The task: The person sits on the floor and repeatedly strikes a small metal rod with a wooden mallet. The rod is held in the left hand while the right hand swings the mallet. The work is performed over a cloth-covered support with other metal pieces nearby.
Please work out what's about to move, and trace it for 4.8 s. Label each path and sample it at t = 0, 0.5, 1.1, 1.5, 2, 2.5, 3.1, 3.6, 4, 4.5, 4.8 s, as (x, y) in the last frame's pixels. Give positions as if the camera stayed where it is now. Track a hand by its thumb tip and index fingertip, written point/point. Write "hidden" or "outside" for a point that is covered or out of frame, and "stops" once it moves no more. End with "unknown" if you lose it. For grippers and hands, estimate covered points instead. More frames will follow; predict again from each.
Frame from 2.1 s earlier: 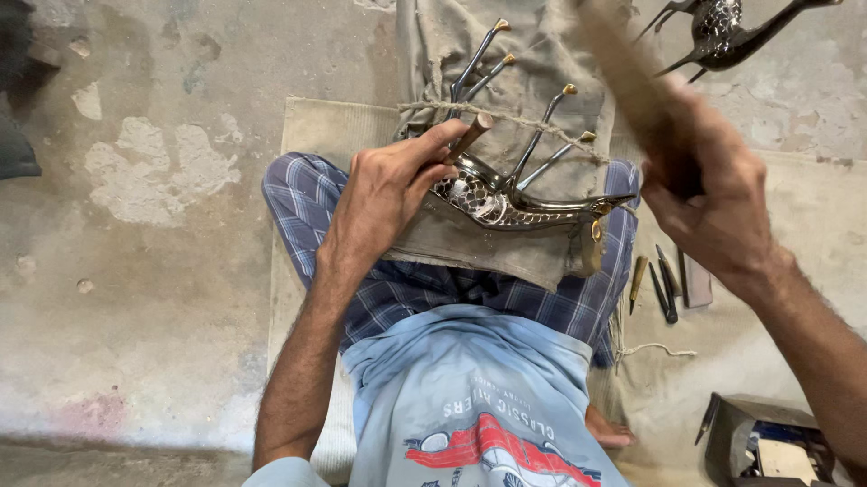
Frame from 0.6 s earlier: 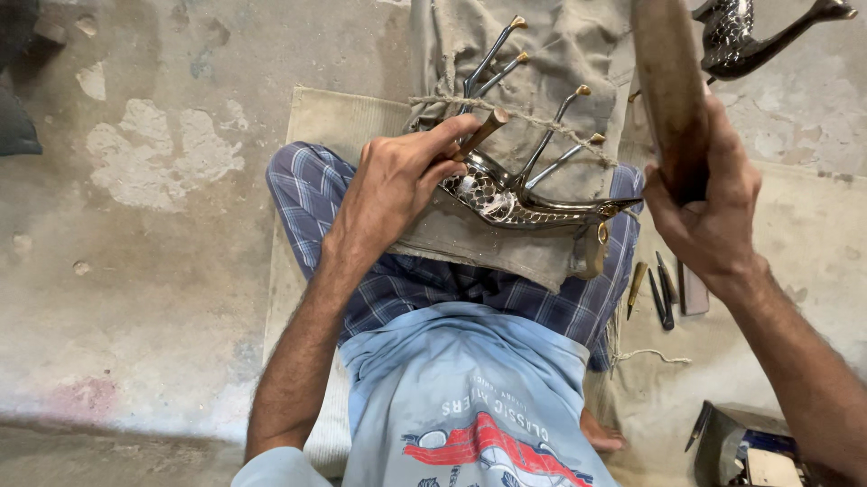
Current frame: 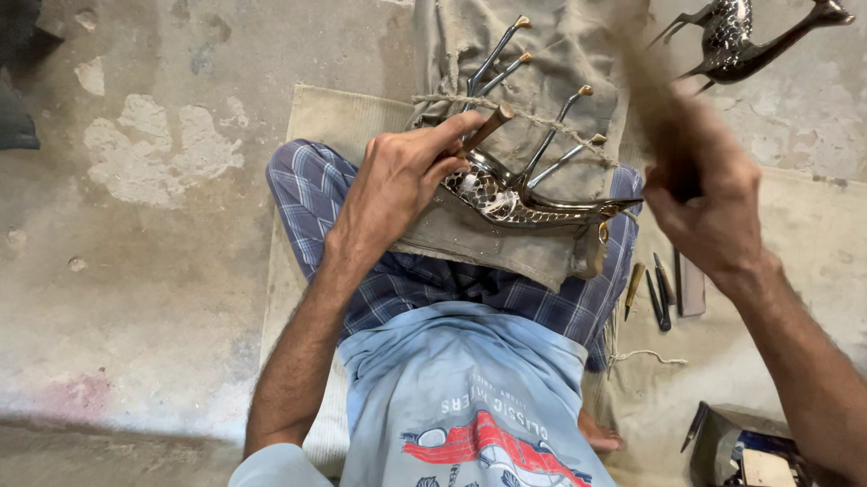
wooden mallet: (661, 115) (674, 110) (625, 162) (712, 159) (662, 159) (595, 169) (644, 155) (597, 181) (673, 160) (680, 165) (600, 201)
small metal rod chisel: (482, 133) (483, 136) (480, 146) (459, 127) (484, 134) (484, 136) (486, 136) (487, 135) (490, 137) stops
left hand: (464, 169)/(481, 118) (466, 168)/(480, 118) (459, 177)/(478, 133) (454, 153)/(461, 106) (463, 164)/(485, 117) (466, 165)/(488, 112) (465, 167)/(489, 114) (467, 167)/(488, 112) (466, 167)/(493, 114) stops
right hand: (661, 166)/(677, 114) (674, 162)/(712, 99) (646, 179)/(641, 129) (653, 250)/(711, 159) (616, 247)/(647, 195) (617, 236)/(649, 180) (616, 234)/(666, 184) (610, 250)/(634, 202) (614, 244)/(662, 209) (605, 248)/(648, 217) (589, 275)/(618, 222)

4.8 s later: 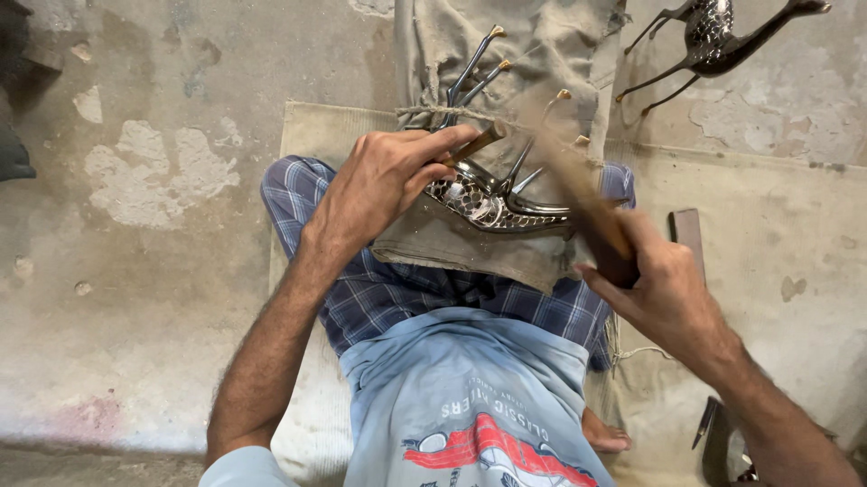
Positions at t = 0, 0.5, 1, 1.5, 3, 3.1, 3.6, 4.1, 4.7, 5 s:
wooden mallet: (585, 200) (573, 207) (573, 212) (667, 168) (575, 200) (623, 182) (584, 194) (600, 187) (619, 183) (605, 178)
small metal rod chisel: (473, 146) (474, 150) (475, 153) (473, 153) (474, 149) (473, 147) (471, 144) (474, 146) (455, 136) (467, 151)
left hand: (450, 177)/(473, 125) (450, 178)/(476, 126) (449, 180)/(478, 132) (449, 181)/(477, 135) (448, 178)/(475, 129) (449, 180)/(474, 129) (447, 178)/(473, 124) (449, 178)/(473, 128) (440, 170)/(456, 115) (449, 180)/(468, 135)
right hand: (580, 274)/(603, 220) (569, 288)/(591, 227) (566, 291)/(592, 230) (595, 255)/(635, 215) (579, 273)/(600, 218) (590, 247)/(634, 208) (585, 266)/(611, 212) (596, 260)/(627, 206) (614, 249)/(651, 187) (622, 246)/(639, 172)

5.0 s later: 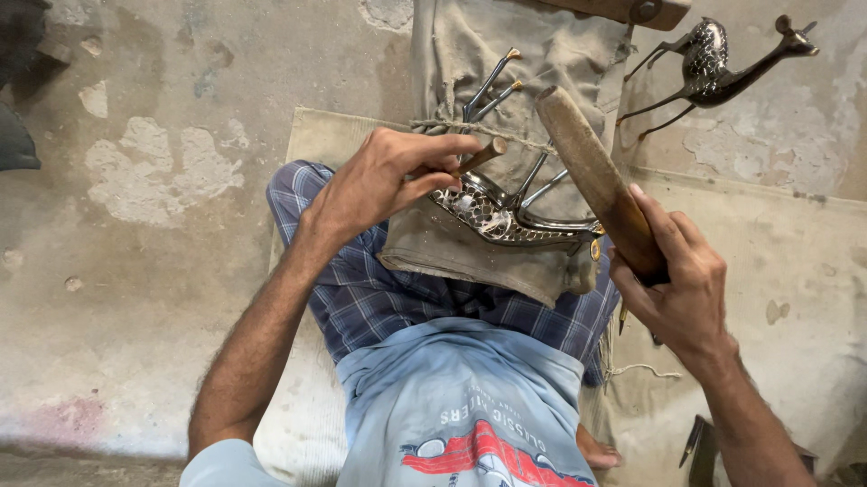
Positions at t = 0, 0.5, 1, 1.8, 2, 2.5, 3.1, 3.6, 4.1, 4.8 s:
wooden mallet: (607, 193) (613, 193) (587, 209) (616, 208) (641, 206) (592, 218) (602, 214) (598, 215) (649, 188) (609, 206)
left hand: (458, 187)/(480, 144) (459, 188)/(484, 143) (458, 189)/(490, 144) (458, 194)/(493, 154) (457, 194)/(492, 157) (456, 197)/(491, 161) (456, 194)/(489, 156) stops
right hand: (620, 259)/(640, 189) (614, 260)/(654, 184) (604, 272)/(625, 198) (605, 278)/(649, 195) (615, 262)/(668, 193) (618, 287)/(631, 212) (628, 261)/(646, 202) (635, 276)/(638, 201) (653, 254)/(689, 174) (636, 264)/(648, 195)

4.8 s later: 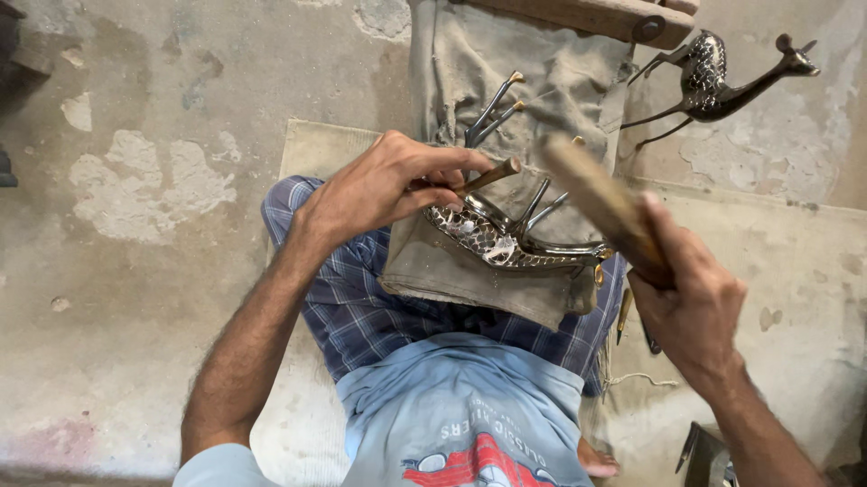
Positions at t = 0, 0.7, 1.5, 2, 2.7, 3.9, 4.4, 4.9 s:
wooden mallet: (616, 216) (622, 188) (623, 190) (658, 166) (613, 199) (630, 196) (624, 191) (674, 171)
right hand: (641, 272)/(658, 208) (630, 257)/(662, 177) (651, 232)/(653, 175) (652, 224)/(685, 162) (654, 240)/(647, 182) (667, 227)/(665, 173) (662, 230)/(670, 167) (679, 228)/(713, 158)

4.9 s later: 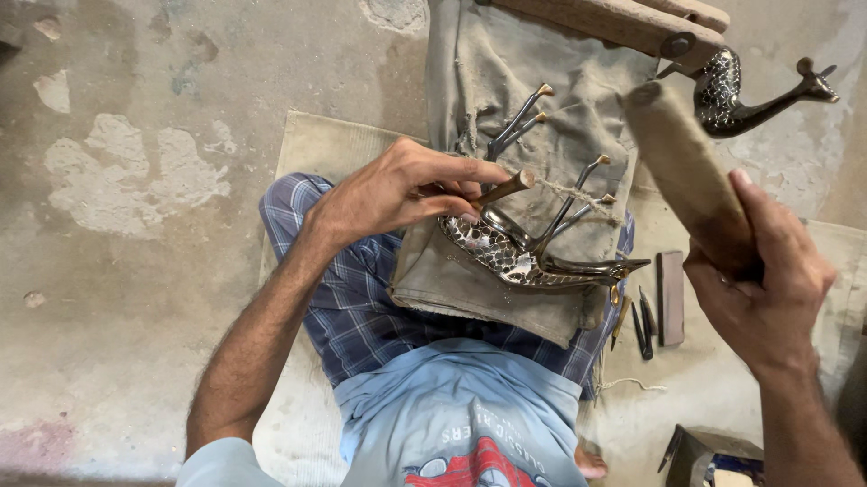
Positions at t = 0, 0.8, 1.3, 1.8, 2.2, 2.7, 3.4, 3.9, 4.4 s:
wooden mallet: (698, 187) (724, 162) (682, 187) (673, 195) (632, 206) (659, 194) (683, 174) (684, 172) (653, 189)
right hand: (695, 241)/(742, 177) (682, 238)/(724, 172) (696, 240)/(725, 177) (686, 240)/(719, 174) (682, 240)/(673, 192) (707, 241)/(704, 169) (686, 230)/(707, 157) (714, 223)/(737, 148) (699, 233)/(675, 171)

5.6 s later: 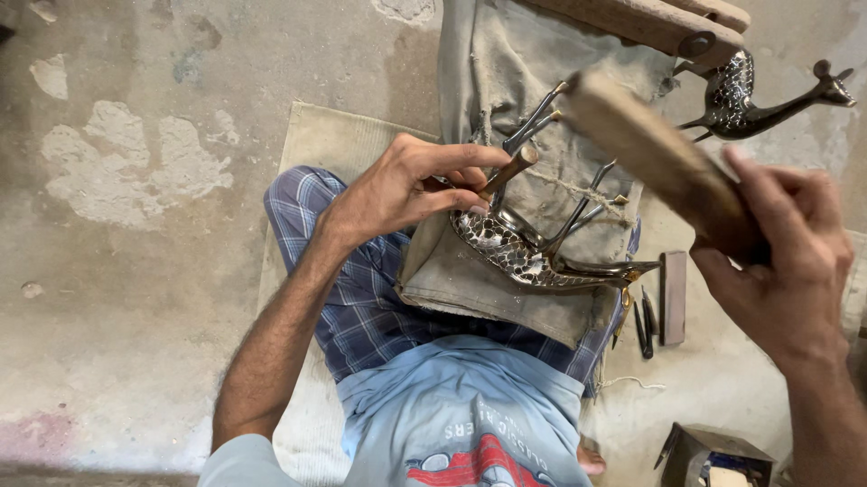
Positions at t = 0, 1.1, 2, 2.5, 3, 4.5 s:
wooden mallet: (680, 176) (678, 181) (653, 173) (658, 182) (669, 163) (689, 85)
small metal rod chisel: (505, 174) (502, 179) (496, 171) (495, 171) (496, 172) (488, 135)
left hand: (479, 203)/(507, 157) (475, 205)/(502, 160) (475, 198)/(500, 151) (472, 200)/(497, 153) (473, 200)/(499, 154) (481, 178)/(485, 117)
right hand: (704, 235)/(732, 154) (694, 224)/(702, 160) (719, 210)/(706, 147) (715, 223)/(692, 150) (727, 205)/(732, 125) (715, 149)/(729, 58)

